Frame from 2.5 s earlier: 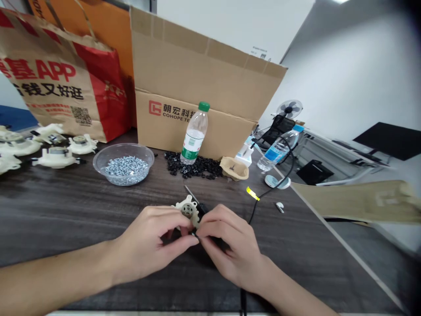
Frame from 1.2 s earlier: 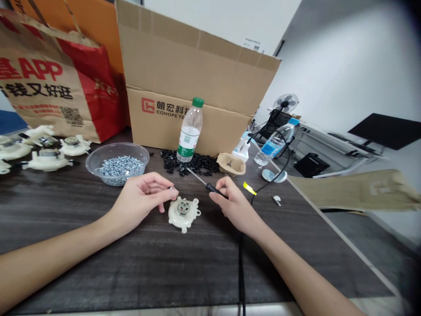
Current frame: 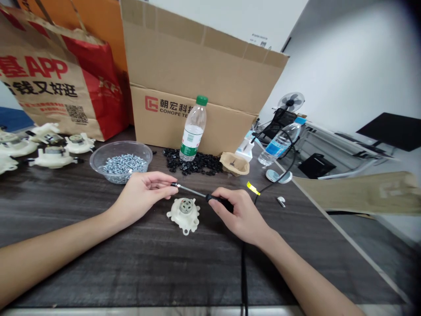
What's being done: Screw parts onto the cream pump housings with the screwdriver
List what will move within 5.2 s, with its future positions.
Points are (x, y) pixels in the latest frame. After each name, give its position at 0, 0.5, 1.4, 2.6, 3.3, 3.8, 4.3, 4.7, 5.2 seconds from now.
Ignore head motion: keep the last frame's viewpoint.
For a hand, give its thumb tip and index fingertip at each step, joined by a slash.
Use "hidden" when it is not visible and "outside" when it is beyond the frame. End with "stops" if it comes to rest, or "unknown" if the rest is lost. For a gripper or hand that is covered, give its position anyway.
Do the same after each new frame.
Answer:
left hand: (179, 190)/(177, 183) (179, 190)/(178, 183) (178, 194)/(179, 189) (176, 189)/(178, 192) (175, 185)/(178, 182) (174, 181)/(176, 180) (176, 187)/(179, 187) (175, 186)/(178, 185) (177, 191)/(180, 191)
right hand: (211, 201)/(215, 209) (210, 201)/(215, 210) (208, 204)/(211, 209) (214, 196)/(218, 219) unknown

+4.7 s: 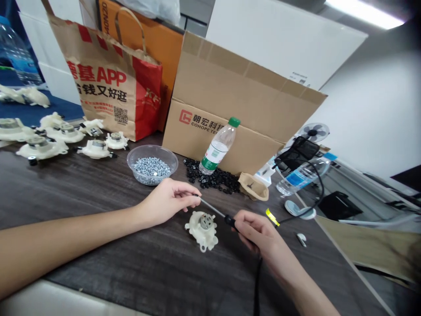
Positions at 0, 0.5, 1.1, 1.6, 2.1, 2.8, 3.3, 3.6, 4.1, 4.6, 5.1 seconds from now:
right hand: (235, 218)/(237, 233) (237, 219)/(238, 243) (236, 218)/(243, 245) (237, 218)/(238, 239) (232, 221)/(232, 232) (230, 222)/(234, 234) (236, 220)/(237, 240) (227, 227)/(236, 228) (228, 225)/(238, 228) stops

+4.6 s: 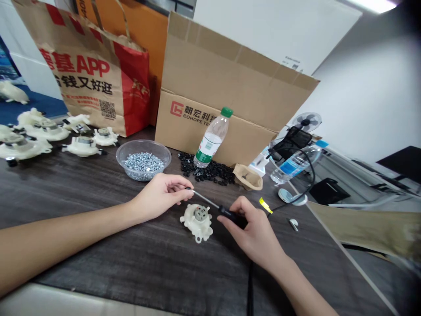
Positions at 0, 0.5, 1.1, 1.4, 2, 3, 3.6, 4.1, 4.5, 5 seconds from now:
small black rubber part with screw: (189, 189) (189, 190) (190, 194) (190, 194) (189, 190) (190, 191) (189, 189) (191, 191) (180, 162) (159, 157)
left hand: (195, 194)/(195, 192) (195, 195)/(195, 193) (197, 199)/(197, 198) (196, 198)/(196, 197) (195, 196)/(195, 195) (195, 196)/(196, 194) (195, 193)/(195, 193) (196, 195)/(197, 197) (178, 166)/(183, 162) (167, 159)/(168, 158)
right hand: (221, 215)/(233, 218) (221, 215)/(234, 217) (224, 212)/(231, 215) (228, 209)/(232, 225) (223, 212)/(229, 220) (221, 214)/(228, 224) (221, 215)/(228, 217) (219, 217)/(226, 218) (221, 213)/(228, 214) (222, 213)/(230, 216)

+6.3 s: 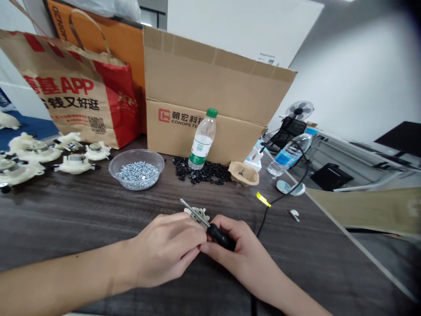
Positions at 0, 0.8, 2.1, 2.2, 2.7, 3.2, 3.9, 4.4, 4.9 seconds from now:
cream pump housing with motor: (196, 218) (189, 221) (188, 210) (188, 211) (186, 213) (189, 219) (189, 223) (190, 217) (186, 223)
black-handled screwdriver: (212, 229) (229, 205) (220, 210) (221, 209) (222, 210) (220, 212) (222, 216) (222, 218) (222, 220)
small black rubber part with screw: hidden (218, 219) (215, 221) (216, 221) (213, 223) (213, 223) (213, 229) (215, 231) (214, 233)
left hand: (195, 240)/(203, 246) (193, 238)/(202, 211) (199, 213)/(196, 203) (198, 213)/(197, 202) (195, 240)/(195, 206) (199, 243)/(202, 208) (194, 250)/(200, 214) (192, 212)/(200, 206) (199, 231)/(194, 210)
right hand: (202, 243)/(210, 247) (217, 220)/(225, 222) (212, 224)/(215, 223) (212, 224)/(215, 222) (209, 228)/(213, 222) (209, 228)/(212, 224) (210, 235)/(213, 226) (211, 239)/(208, 226) (211, 241)/(213, 233)

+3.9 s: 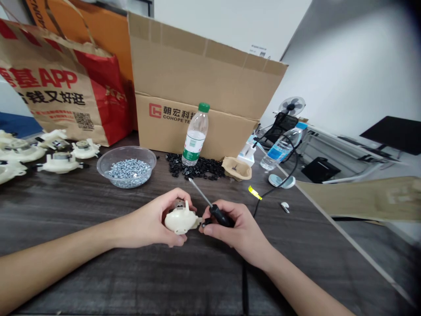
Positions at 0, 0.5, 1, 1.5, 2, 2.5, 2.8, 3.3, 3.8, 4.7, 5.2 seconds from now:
cream pump housing with motor: (181, 219) (181, 212) (177, 218) (179, 217) (178, 221) (179, 223) (179, 224) (181, 226) (179, 232) (178, 239) (176, 240)
black-handled screwdriver: (214, 210) (213, 212) (214, 214) (212, 214) (208, 220) (206, 221) (205, 222) (205, 226) (201, 235) (200, 239) (198, 242)
small black rubber part with screw: (205, 223) (206, 225) (205, 227) (203, 227) (199, 230) (200, 231) (198, 230) hidden hidden hidden hidden
left hand: (186, 244)/(192, 209) (183, 207)/(192, 201) (190, 226)/(186, 205) (189, 232)/(187, 208) (186, 237)/(185, 211) (186, 239)/(186, 212) (186, 240)/(187, 215) (193, 257)/(189, 217) (190, 244)/(192, 226) (192, 250)/(185, 253) (196, 254)/(185, 257)
right hand: (202, 229)/(205, 220) (202, 233)/(199, 221) (202, 235)/(204, 227) (201, 233)/(202, 224) (198, 238)/(204, 227) (198, 236)/(206, 231) (198, 235)/(205, 228) (203, 236)/(199, 230) (205, 244)/(191, 230) (200, 247)/(196, 237) (199, 248)/(196, 241)

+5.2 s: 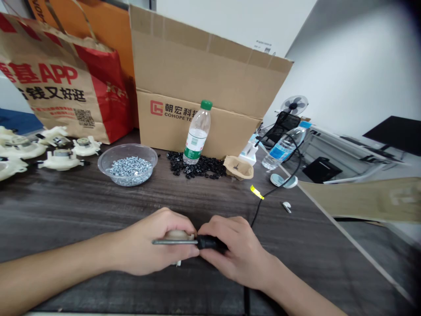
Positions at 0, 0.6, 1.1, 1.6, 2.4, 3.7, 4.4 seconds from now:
cream pump housing with motor: (178, 239) (178, 239) (178, 238) (174, 221) (165, 202) (170, 206) (177, 225)
black-handled screwdriver: (199, 241) (200, 247) (201, 240) (209, 217) (207, 211) (202, 215) (206, 236)
small black rubber part with screw: hidden hidden hidden hidden (174, 183) (175, 186) (192, 219)
left hand: (198, 253)/(187, 256) (196, 255)/(198, 250) (198, 243)/(197, 247) (190, 206)/(193, 210) (174, 182)/(179, 186) (179, 188)/(181, 191) (191, 223)/(192, 229)
right hand: (201, 247)/(198, 240) (201, 248)/(204, 244) (198, 248)/(203, 239) (206, 225)/(207, 227) (208, 218)/(203, 216) (202, 221)/(202, 232) (201, 241)/(198, 230)

